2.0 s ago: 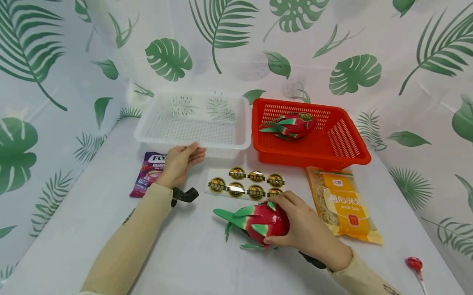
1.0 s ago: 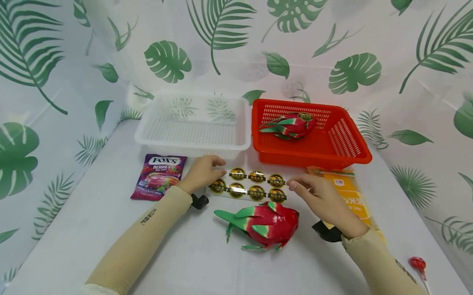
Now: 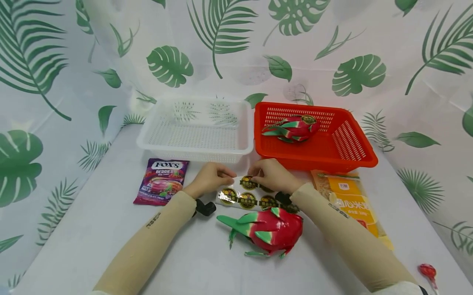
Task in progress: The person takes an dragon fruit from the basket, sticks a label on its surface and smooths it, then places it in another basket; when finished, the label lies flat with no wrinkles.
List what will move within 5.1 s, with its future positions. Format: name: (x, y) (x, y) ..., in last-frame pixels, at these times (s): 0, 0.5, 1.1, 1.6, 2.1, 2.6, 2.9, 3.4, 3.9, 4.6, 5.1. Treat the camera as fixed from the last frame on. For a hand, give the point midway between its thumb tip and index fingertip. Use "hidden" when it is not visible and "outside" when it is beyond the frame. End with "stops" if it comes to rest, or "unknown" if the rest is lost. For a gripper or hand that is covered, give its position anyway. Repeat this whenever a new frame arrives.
round gold label sticker: (248, 182) (249, 180) (262, 180) (264, 184) (278, 219) (289, 233) (292, 236) (291, 236) (292, 234) stops
left hand: (242, 179) (241, 177) (241, 172) (270, 194) (280, 216) (288, 230) (288, 236) (288, 235) (287, 236) (288, 237) (286, 228)
right hand: (258, 178) (259, 176) (272, 177) (278, 192) (288, 214) (304, 234) (307, 237) (306, 238) (309, 238) (309, 241) (307, 232)

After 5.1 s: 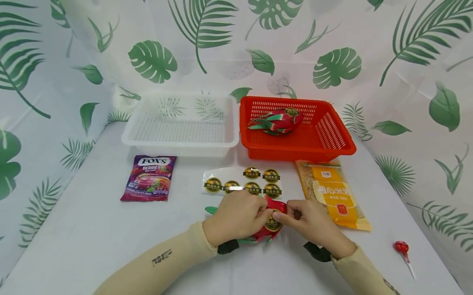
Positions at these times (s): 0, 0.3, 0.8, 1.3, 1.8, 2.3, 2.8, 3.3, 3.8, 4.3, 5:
red dragon fruit: (262, 221) (262, 222) (262, 221) (262, 221) (261, 220) (262, 222) (261, 218) (266, 185) (284, 138) (291, 128) (288, 138)
round gold label sticker: (273, 220) (273, 221) (274, 220) (273, 221) (274, 222) (274, 222) (272, 219) (275, 185) (293, 138) (300, 127) (296, 138)
left hand: (271, 215) (270, 214) (269, 217) (272, 226) (275, 215) (275, 215) (274, 213) (281, 183) (296, 133) (304, 122) (300, 137)
right hand: (290, 218) (292, 216) (292, 218) (293, 224) (315, 184) (316, 156) (316, 149) stops

